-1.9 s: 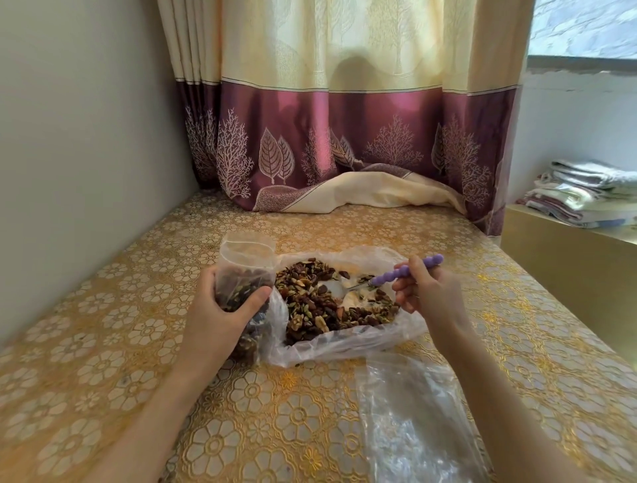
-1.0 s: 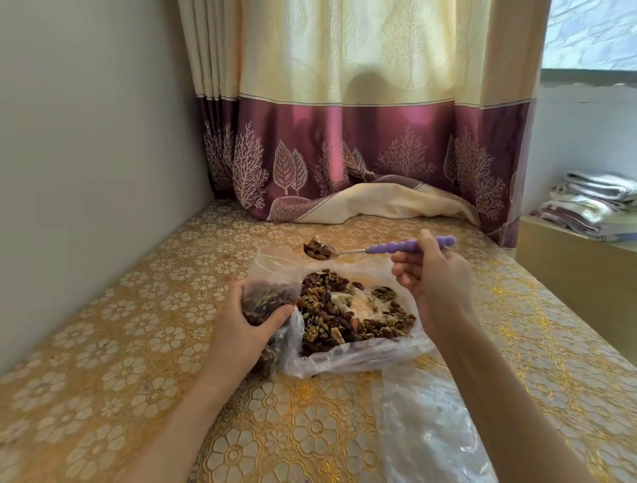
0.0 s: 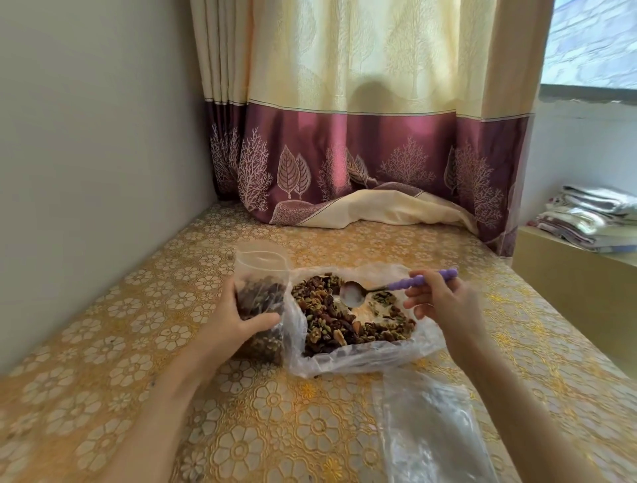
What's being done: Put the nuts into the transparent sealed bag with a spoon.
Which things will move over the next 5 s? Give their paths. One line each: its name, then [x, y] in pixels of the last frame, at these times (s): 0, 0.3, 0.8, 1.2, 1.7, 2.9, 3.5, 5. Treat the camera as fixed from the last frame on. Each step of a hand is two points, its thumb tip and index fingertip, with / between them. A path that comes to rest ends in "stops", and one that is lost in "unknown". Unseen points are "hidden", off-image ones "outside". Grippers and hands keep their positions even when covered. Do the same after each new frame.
metal spoon with purple handle: [398, 285] [390, 283] [398, 294] [392, 295] [393, 308] [334, 235] [398, 292] [384, 276]
left hand: [294, 320]/[260, 276] [271, 329]/[262, 288] [281, 339]/[274, 300] [292, 342]/[275, 300] [288, 335]/[276, 296] [290, 316]/[280, 290] [277, 301]/[263, 279] [291, 309]/[272, 284]
right hand: [423, 272]/[408, 278] [416, 270]/[399, 276] [422, 276]/[409, 291] [418, 278]/[403, 292] [421, 289]/[405, 306] [370, 223]/[353, 233] [427, 267]/[409, 291] [416, 268]/[399, 280]

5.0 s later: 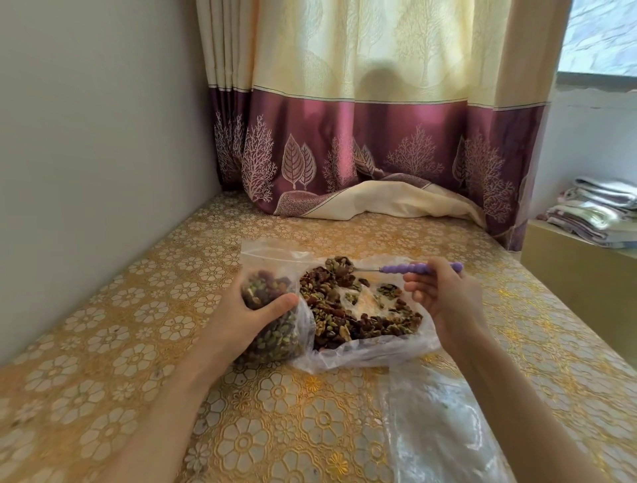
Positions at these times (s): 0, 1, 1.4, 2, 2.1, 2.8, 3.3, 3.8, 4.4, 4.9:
metal spoon with purple handle: [392, 269] [365, 225] [387, 275] [375, 275] [374, 277] [364, 283] [379, 284] [378, 247] [327, 241] [395, 268]
left hand: [297, 302]/[278, 276] [293, 297]/[278, 271] [282, 287]/[274, 273] [291, 293]/[269, 267] [291, 294]/[269, 268] [291, 294]/[270, 269] [291, 295]/[271, 270] [297, 299]/[271, 267] [291, 295]/[269, 262] [289, 295]/[279, 275]
right hand: [425, 261]/[408, 273] [407, 215]/[386, 225] [412, 255]/[395, 276] [392, 266]/[380, 273] [391, 268]/[379, 278] [378, 269]/[367, 281] [407, 271]/[389, 286] [414, 236]/[396, 253] [364, 228]/[345, 237] [429, 254]/[413, 267]

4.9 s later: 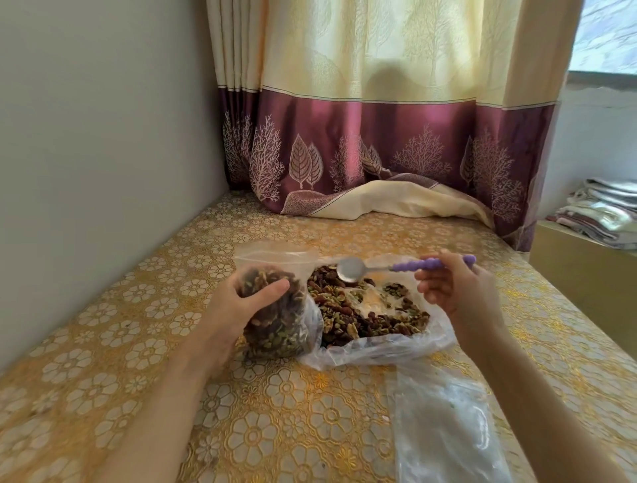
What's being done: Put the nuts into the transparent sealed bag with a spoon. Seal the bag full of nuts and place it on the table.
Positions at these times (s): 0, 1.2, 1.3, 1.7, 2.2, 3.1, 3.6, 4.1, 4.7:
metal spoon with purple handle: [404, 266] [452, 330] stops
clear zip bag filled with nuts: [275, 304] [329, 327] [329, 328] [324, 362] [331, 362] [342, 351] stops
left hand: [299, 292]/[288, 272] [351, 324]/[346, 292] [355, 324]/[348, 292] [339, 356]/[336, 305] [335, 361]/[334, 317] [328, 313]/[337, 317] [310, 307]/[328, 304] [307, 308]/[310, 301] [303, 303]/[313, 303]
right hand: [438, 252]/[422, 266] [384, 303]/[376, 297] [346, 336]/[339, 319] [339, 364]/[336, 330] [343, 352]/[334, 325] [358, 314]/[362, 326] [383, 312]/[371, 307] [388, 303]/[379, 308] [374, 302]/[374, 310]

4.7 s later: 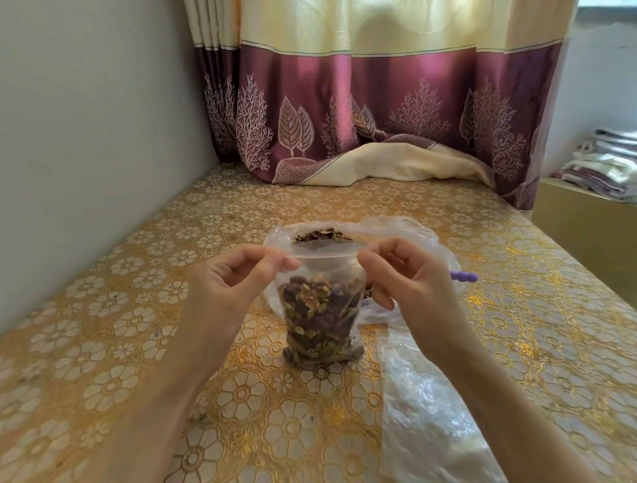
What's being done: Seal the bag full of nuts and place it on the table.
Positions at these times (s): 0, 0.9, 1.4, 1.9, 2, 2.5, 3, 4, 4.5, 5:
clear zip bag filled with nuts: [321, 309] [320, 310] [321, 311] [321, 312] [321, 312] [323, 313] [324, 311] [317, 259] [469, 199] [487, 235]
left hand: [281, 258]/[294, 260] [295, 260]/[309, 255] [303, 264]/[310, 268] [312, 269]/[323, 271] [317, 273]/[327, 273] [326, 274]/[329, 269] [291, 269]/[292, 265] [297, 265]/[296, 249] [289, 272]/[275, 232] [292, 285]/[274, 246]
right hand: [358, 256]/[358, 264] [343, 257]/[342, 261] [334, 260]/[331, 261] [327, 267]/[322, 267] [323, 269]/[320, 268] [324, 271]/[320, 272] [354, 266]/[354, 268] [312, 284]/[328, 232] [448, 209]/[475, 181] [478, 242]/[505, 230]

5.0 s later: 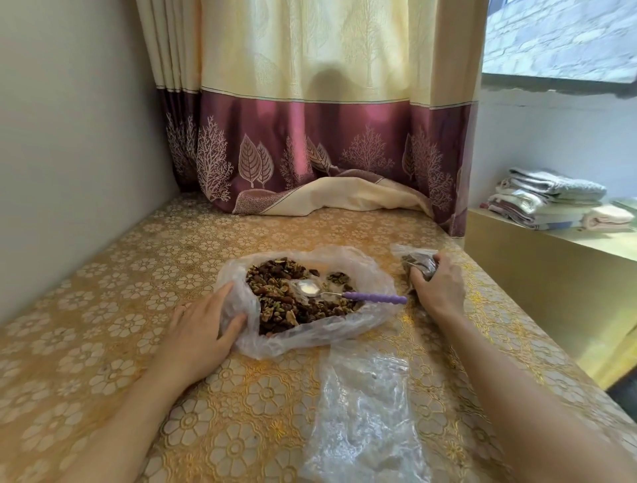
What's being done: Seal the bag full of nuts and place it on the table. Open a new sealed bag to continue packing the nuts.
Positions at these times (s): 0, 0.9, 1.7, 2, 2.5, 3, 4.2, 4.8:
empty clear zip bag: [366, 416] [365, 426] [331, 323] [317, 217] [298, 212] [288, 197] [300, 223] [309, 213]
left hand: [244, 313]/[229, 276] [268, 325]/[263, 281] [272, 319]/[280, 295] [246, 229]/[256, 218] [301, 205]/[302, 212] [291, 204]/[296, 209] [296, 214]/[301, 217] [292, 209]/[294, 212]
right hand: [412, 268]/[434, 257] [346, 351]/[352, 350] [377, 282]/[374, 284] [356, 203]/[353, 196] [289, 218]/[298, 224] [292, 218]/[294, 225] [302, 220]/[299, 233] [332, 210]/[329, 208]

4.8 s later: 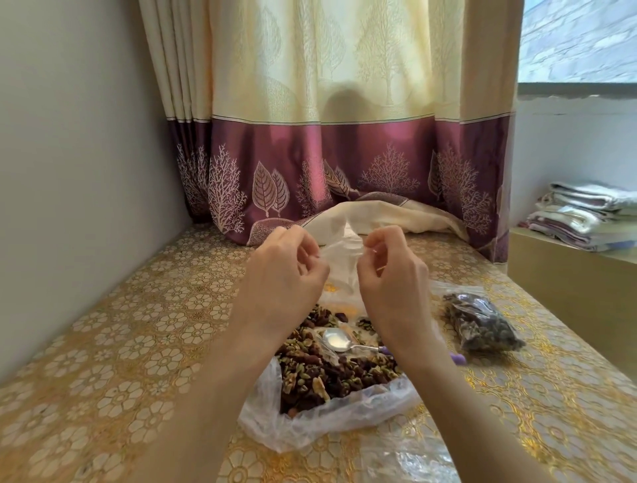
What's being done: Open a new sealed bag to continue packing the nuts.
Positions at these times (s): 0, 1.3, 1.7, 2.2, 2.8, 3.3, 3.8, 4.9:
metal spoon with purple handle: [385, 350] [385, 350] [385, 350] [385, 350] [385, 350] [385, 350] [383, 336] [448, 330]
empty clear zip bag: [341, 261] [331, 264] [323, 263] [315, 276] [314, 280] [254, 338] [262, 344] [270, 349]
left hand: [317, 251]/[319, 255] [276, 261]/[271, 242] [269, 256]/[263, 240] [356, 333]/[345, 231] [348, 311]/[333, 256] [273, 368]/[251, 312] [284, 376]/[256, 313] [289, 387]/[263, 321]
right hand: [365, 249]/[362, 247] [383, 244]/[377, 243] [362, 255]/[362, 252] [334, 291]/[325, 261] [327, 290]/[329, 279] [424, 322]/[449, 322] [428, 328]/[416, 338] [500, 297]/[483, 305]

